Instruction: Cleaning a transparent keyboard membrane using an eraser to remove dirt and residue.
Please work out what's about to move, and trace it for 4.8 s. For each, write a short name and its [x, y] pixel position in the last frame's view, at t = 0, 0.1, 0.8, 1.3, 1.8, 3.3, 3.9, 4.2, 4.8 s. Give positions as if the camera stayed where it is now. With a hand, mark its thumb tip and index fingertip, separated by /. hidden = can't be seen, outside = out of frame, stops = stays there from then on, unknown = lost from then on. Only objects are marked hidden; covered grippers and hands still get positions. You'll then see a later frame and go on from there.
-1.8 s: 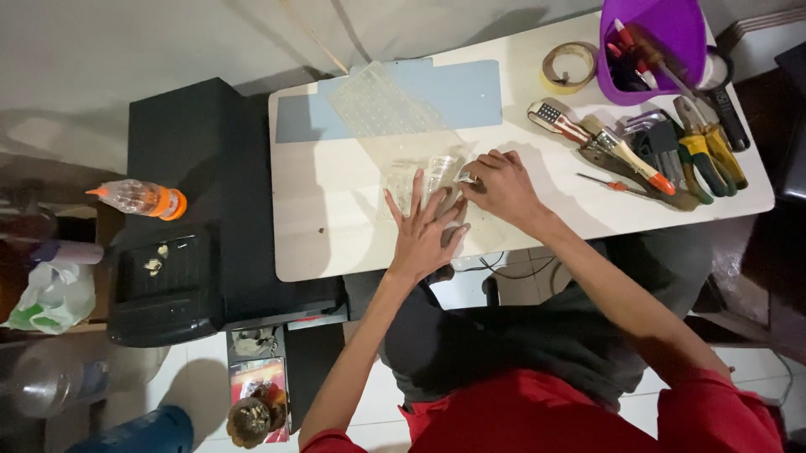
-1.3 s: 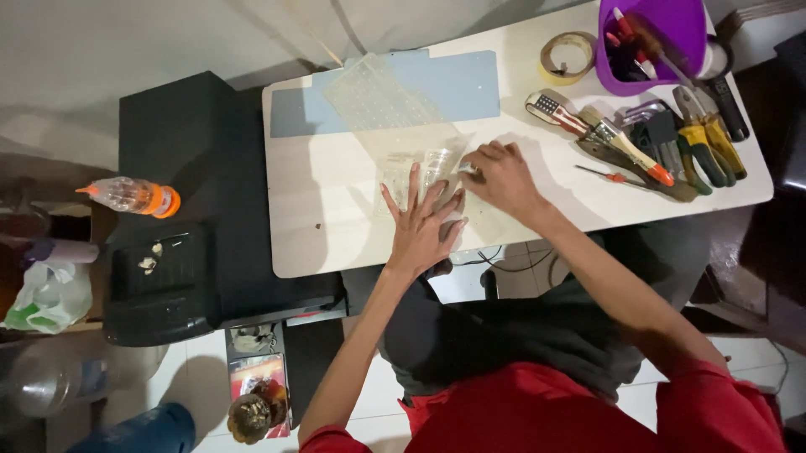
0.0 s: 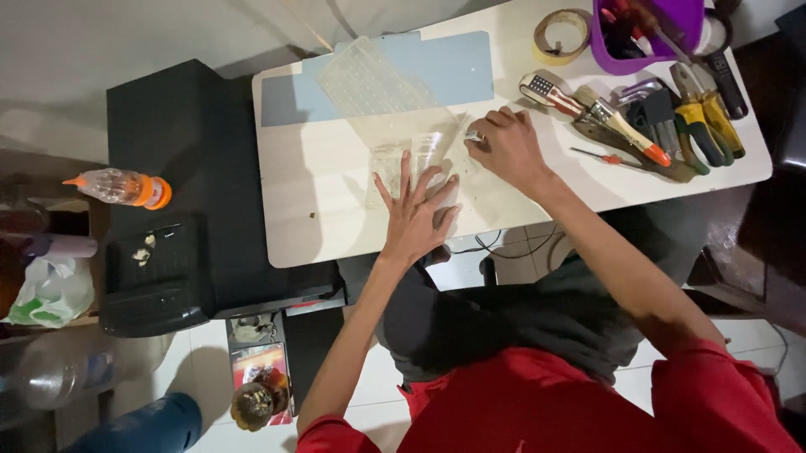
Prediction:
small white eraser: [474, 137] [468, 144] [470, 141] [460, 140] [475, 157] [457, 167] [455, 166] [466, 187] [470, 189]
left hand: [457, 208]/[459, 181] [456, 208]/[458, 182] [456, 209]/[458, 181] [455, 209]/[457, 182] [450, 209]/[449, 174] [431, 188]/[441, 169] [431, 189]/[443, 163] stops
right hand: [469, 141]/[473, 131] [463, 150]/[467, 138] [469, 147]/[468, 137] [462, 146]/[460, 136] [476, 165]/[477, 156] [459, 170]/[458, 161] [459, 167]/[458, 163] [470, 189]/[470, 185] [472, 192]/[469, 187]

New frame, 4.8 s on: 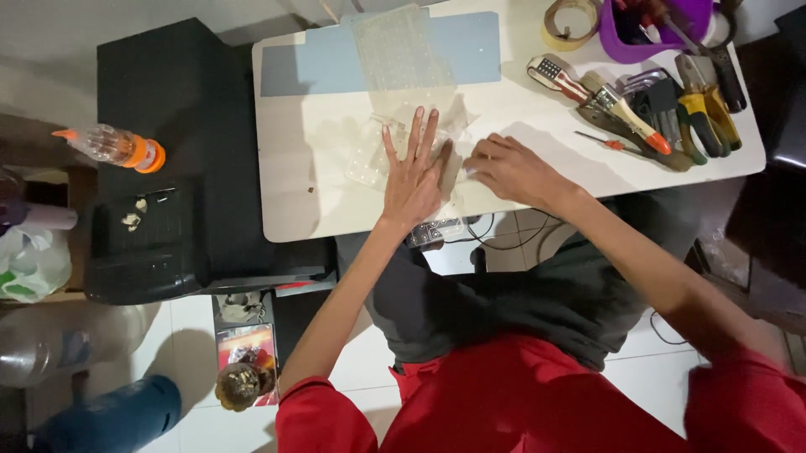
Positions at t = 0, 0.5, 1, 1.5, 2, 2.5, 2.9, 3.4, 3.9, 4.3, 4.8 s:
small white eraser: [471, 171] [477, 179] [462, 153] [473, 142] [467, 143] [467, 156] [464, 170] [463, 164] [460, 149] [466, 139] [466, 145]
left hand: [435, 166]/[449, 142] [438, 165]/[452, 139] [430, 167]/[444, 146] [434, 171]/[452, 139] [431, 170]/[451, 140] [432, 171]/[450, 139] [432, 168]/[449, 140] [430, 168]/[448, 141] [429, 168]/[441, 158] [428, 169]/[446, 146] [432, 168]/[442, 160]
right hand: [474, 173]/[471, 169] [480, 181]/[478, 174] [464, 158]/[462, 149] [473, 150]/[467, 140] [467, 151]/[462, 138] [470, 161]/[467, 151] [465, 176]/[468, 169] [466, 172]/[463, 164] [457, 156]/[458, 146] [465, 143]/[465, 137] [469, 152]/[466, 142]

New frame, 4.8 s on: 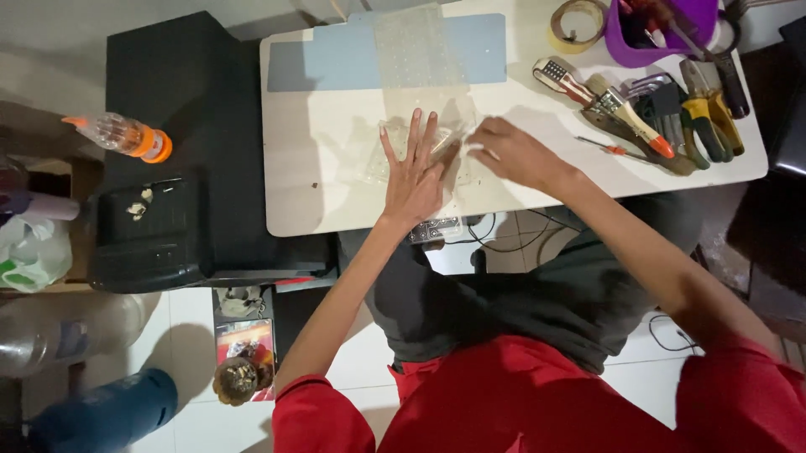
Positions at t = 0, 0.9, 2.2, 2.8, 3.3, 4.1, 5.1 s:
small white eraser: [472, 147] [473, 181] [473, 143] [468, 144] [471, 145] [471, 184] [468, 150]
left hand: [437, 170]/[448, 162] [442, 169]/[461, 149] [437, 176]/[458, 147] [438, 175]/[455, 149] [437, 176]/[446, 163] [436, 177]/[458, 147] [436, 174]/[455, 150]
right hand: [475, 154]/[472, 144] [478, 186]/[476, 178] [474, 149]/[470, 139] [468, 150]/[465, 140] [470, 150]/[468, 139] [472, 189]/[468, 180] [469, 156]/[468, 148]

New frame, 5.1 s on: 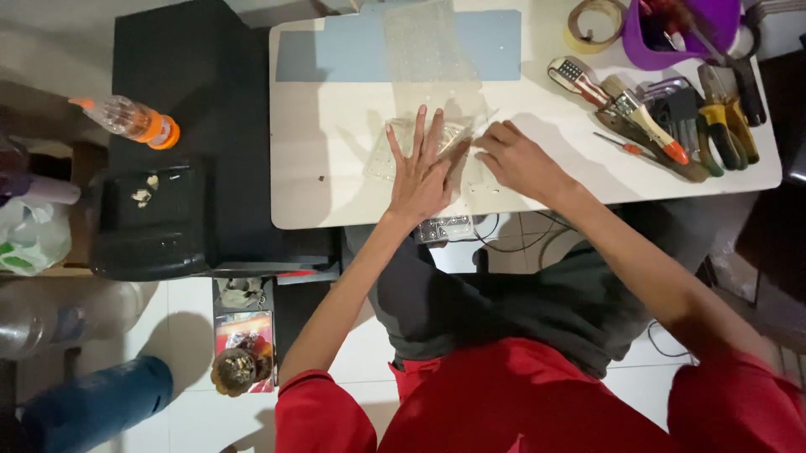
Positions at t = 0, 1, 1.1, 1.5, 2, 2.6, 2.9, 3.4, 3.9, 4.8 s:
small white eraser: [477, 150] [483, 143] [479, 149] [485, 148] [486, 168] [484, 154] [482, 175] [477, 148] stops
left hand: [444, 173]/[464, 149] [447, 174]/[458, 161] [446, 174]/[464, 151] [446, 175]/[455, 163] [443, 174]/[467, 145] [444, 172]/[465, 147] [446, 171]/[469, 144] [448, 175]/[447, 167] [445, 171]/[451, 159] [445, 151]/[460, 131]
right hand: [478, 156]/[477, 147] [484, 148]/[482, 139] [480, 153]/[478, 145] [485, 155]/[484, 147] [487, 174]/[485, 168] [487, 160]/[484, 151] [485, 180]/[482, 173] [479, 151]/[474, 141] [479, 151]/[479, 142] [481, 154]/[485, 149]

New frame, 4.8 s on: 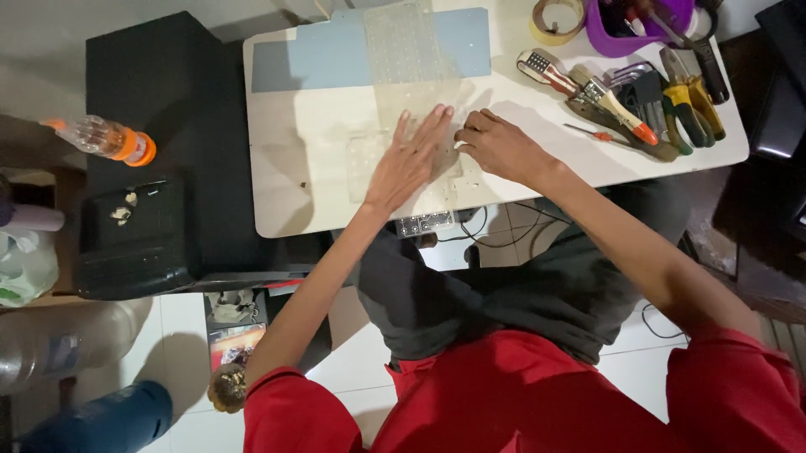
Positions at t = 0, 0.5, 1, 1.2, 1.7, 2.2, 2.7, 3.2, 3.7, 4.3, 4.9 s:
small white eraser: [460, 145] [458, 143] [456, 141] [454, 140] [456, 157] [464, 167] [454, 139] [459, 128] [462, 145] [460, 168] [454, 176]
left hand: [424, 149]/[437, 128] [426, 163]/[440, 144] [419, 164]/[427, 153] [427, 167]/[427, 161] [428, 170]/[429, 162] [430, 167]/[431, 158] [437, 167]/[429, 149] [438, 167]/[430, 147] [430, 167]/[439, 143] [436, 175]/[432, 147] [443, 182]/[442, 131]
right hand: [459, 150]/[463, 145] [462, 149]/[469, 149] [462, 144]/[458, 134] [455, 143]/[456, 134] [459, 160]/[458, 153] [467, 171]/[472, 166] [464, 144]/[452, 131] [466, 132]/[460, 124] [465, 149]/[464, 142] [475, 174]/[464, 164] [462, 179]/[453, 171]

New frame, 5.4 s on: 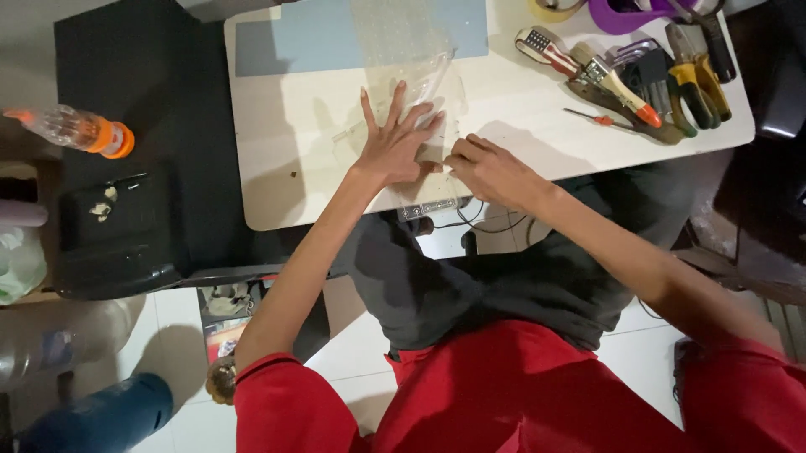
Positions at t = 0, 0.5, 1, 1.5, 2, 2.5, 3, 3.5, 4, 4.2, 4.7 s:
small white eraser: [448, 169] [444, 159] [446, 151] [445, 152] [448, 165] [454, 184] [451, 180] [448, 176] [446, 173] [454, 181] [457, 189]
right hand: [466, 172]/[455, 164] [470, 163]/[452, 155] [456, 156]/[451, 149] [465, 158]/[451, 158] [473, 167]/[454, 159] [467, 186]/[458, 178] [475, 184]/[456, 173] [469, 178]/[452, 167] [469, 178]/[451, 168] [474, 186]/[464, 181] [488, 195]/[463, 182]

